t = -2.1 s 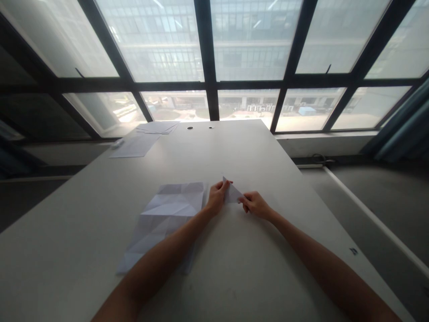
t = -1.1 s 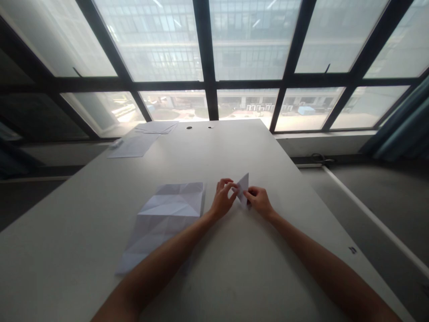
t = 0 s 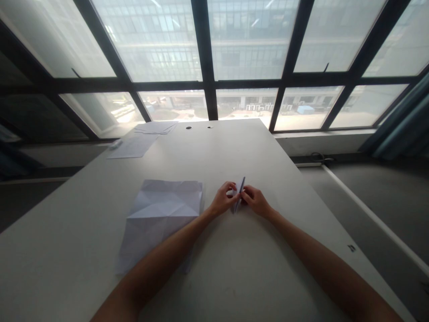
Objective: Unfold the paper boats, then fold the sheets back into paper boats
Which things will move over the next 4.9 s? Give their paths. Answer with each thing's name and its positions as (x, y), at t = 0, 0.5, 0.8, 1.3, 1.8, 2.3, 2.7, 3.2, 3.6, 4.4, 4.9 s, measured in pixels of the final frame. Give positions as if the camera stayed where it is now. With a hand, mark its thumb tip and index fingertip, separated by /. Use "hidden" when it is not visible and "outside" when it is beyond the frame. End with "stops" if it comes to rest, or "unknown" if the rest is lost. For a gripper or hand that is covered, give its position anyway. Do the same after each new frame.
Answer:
white paper boat: (239, 194) (238, 196) (239, 192) (241, 191) (240, 192) (240, 202) (240, 202) (240, 204) (240, 204) (239, 187) (238, 183)
left hand: (241, 194)/(236, 191) (234, 192)/(239, 181) (235, 189)/(238, 180) (236, 189)/(239, 183) (243, 197)/(240, 194) (241, 192)/(232, 204) (242, 193)/(233, 203) (242, 193)/(238, 203) (240, 192)/(236, 203) (225, 179)/(230, 181) (223, 177)/(225, 176)
right hand: (241, 193)/(239, 192) (244, 192)/(238, 186) (248, 190)/(241, 184) (248, 194)/(239, 188) (241, 195)/(241, 180) (241, 190)/(246, 200) (241, 191)/(247, 200) (241, 191)/(248, 199) (243, 191)/(250, 199) (256, 181)/(255, 188) (258, 180)/(256, 183)

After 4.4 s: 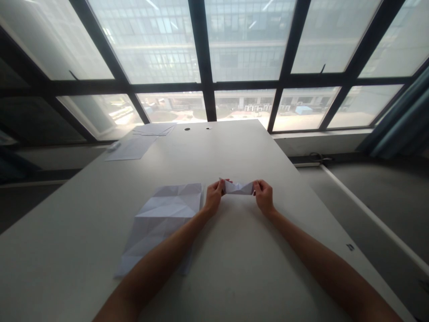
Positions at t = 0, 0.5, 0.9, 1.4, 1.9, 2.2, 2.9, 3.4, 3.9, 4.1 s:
white paper boat: (238, 188) (237, 184) (227, 183) (233, 192) (235, 197) (235, 197) (231, 191) (231, 197) (230, 187) (228, 186)
left hand: (224, 180)/(230, 181) (222, 178)/(224, 177) (226, 181)/(227, 180) (239, 195)/(240, 190) (237, 191)/(238, 193) (240, 194)/(239, 191) (237, 192)/(237, 190) (221, 178)/(223, 179) (231, 186)/(233, 186) (228, 182)/(228, 182)
right hand: (255, 181)/(255, 188) (257, 180)/(256, 183) (244, 192)/(245, 195) (239, 196)/(245, 205) (238, 199)/(244, 207) (238, 195)/(242, 204) (235, 201)/(242, 207) (238, 206)/(243, 210) (235, 199)/(236, 204) (236, 196)/(238, 203)

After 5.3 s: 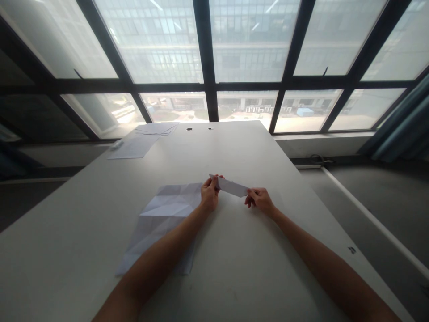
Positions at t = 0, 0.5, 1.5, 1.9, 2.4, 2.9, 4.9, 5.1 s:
white paper boat: (231, 187) (231, 187) (239, 194) (243, 197) (244, 197) (243, 198) (227, 155) (228, 155)
left hand: (216, 175)/(217, 177) (211, 174)/(212, 176) (237, 196)/(241, 193) (240, 196)/(243, 197) (240, 196)/(244, 196) (239, 195)/(241, 196) (225, 188)/(226, 179) (225, 188)/(227, 180)
right hand: (247, 188)/(247, 198) (250, 188)/(247, 197) (247, 190)/(244, 190) (247, 194)/(250, 196) (249, 195)/(247, 189) (247, 194)/(245, 189) (234, 156)/(236, 156) (235, 157)/(236, 157)

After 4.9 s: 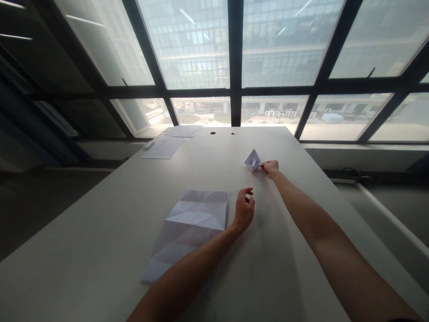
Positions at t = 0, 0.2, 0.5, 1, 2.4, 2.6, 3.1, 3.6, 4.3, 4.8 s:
creased white paper sheet: (190, 232) (190, 232) (190, 232) (190, 232) (269, 231) (270, 232) (269, 237) (269, 235) stops
left hand: (251, 199)/(253, 190) (252, 199)/(253, 190) (247, 193)/(250, 185) (213, 194)/(218, 193) (215, 212)/(217, 200) (222, 203)/(223, 191) (260, 215)/(260, 200) (259, 214)/(260, 200) (261, 215)/(263, 201) unknown
right hand: (259, 164)/(261, 164) (260, 164)/(262, 165) (260, 177)/(258, 179) (230, 219)/(229, 223) (290, 208)/(285, 206) (290, 208)/(286, 205) (263, 213)/(261, 198) (272, 201)/(273, 189) (267, 210)/(267, 197) (265, 216)/(263, 200)

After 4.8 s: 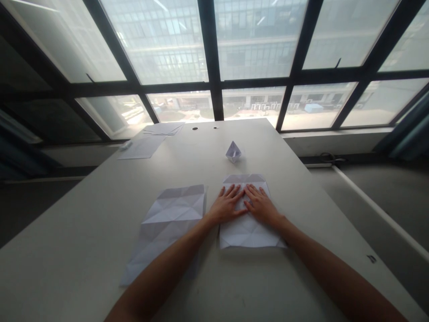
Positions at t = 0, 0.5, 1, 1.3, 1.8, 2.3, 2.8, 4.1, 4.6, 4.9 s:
right hand: (245, 202)/(243, 188) (246, 202)/(246, 187) (253, 196)/(250, 186) (253, 196)/(249, 186) (249, 197)/(249, 186) (250, 198)/(249, 186) (249, 198)/(249, 187) (248, 200)/(247, 188) (247, 204)/(245, 188) (249, 207)/(246, 189)

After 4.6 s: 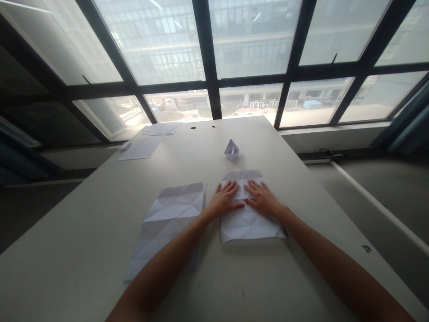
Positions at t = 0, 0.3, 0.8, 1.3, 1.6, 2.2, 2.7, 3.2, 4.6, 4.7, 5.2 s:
creased white paper sheet: (248, 208) (247, 206) (245, 194) (242, 187) (241, 187) (244, 195) (242, 199) stops
left hand: (244, 206)/(239, 185) (243, 203)/(240, 186) (233, 189)/(233, 188) (225, 180)/(221, 185) (225, 179)/(220, 171) (237, 192)/(238, 186) (243, 201)/(246, 187) (240, 197)/(238, 184) (244, 200)/(244, 185) unknown
right hand: (246, 200)/(244, 185) (248, 204)/(244, 186) (250, 189)/(254, 191) (256, 182)/(257, 182) (259, 180)/(259, 180) (256, 188)/(254, 181) (245, 200)/(238, 186) (245, 196)/(246, 183) stops

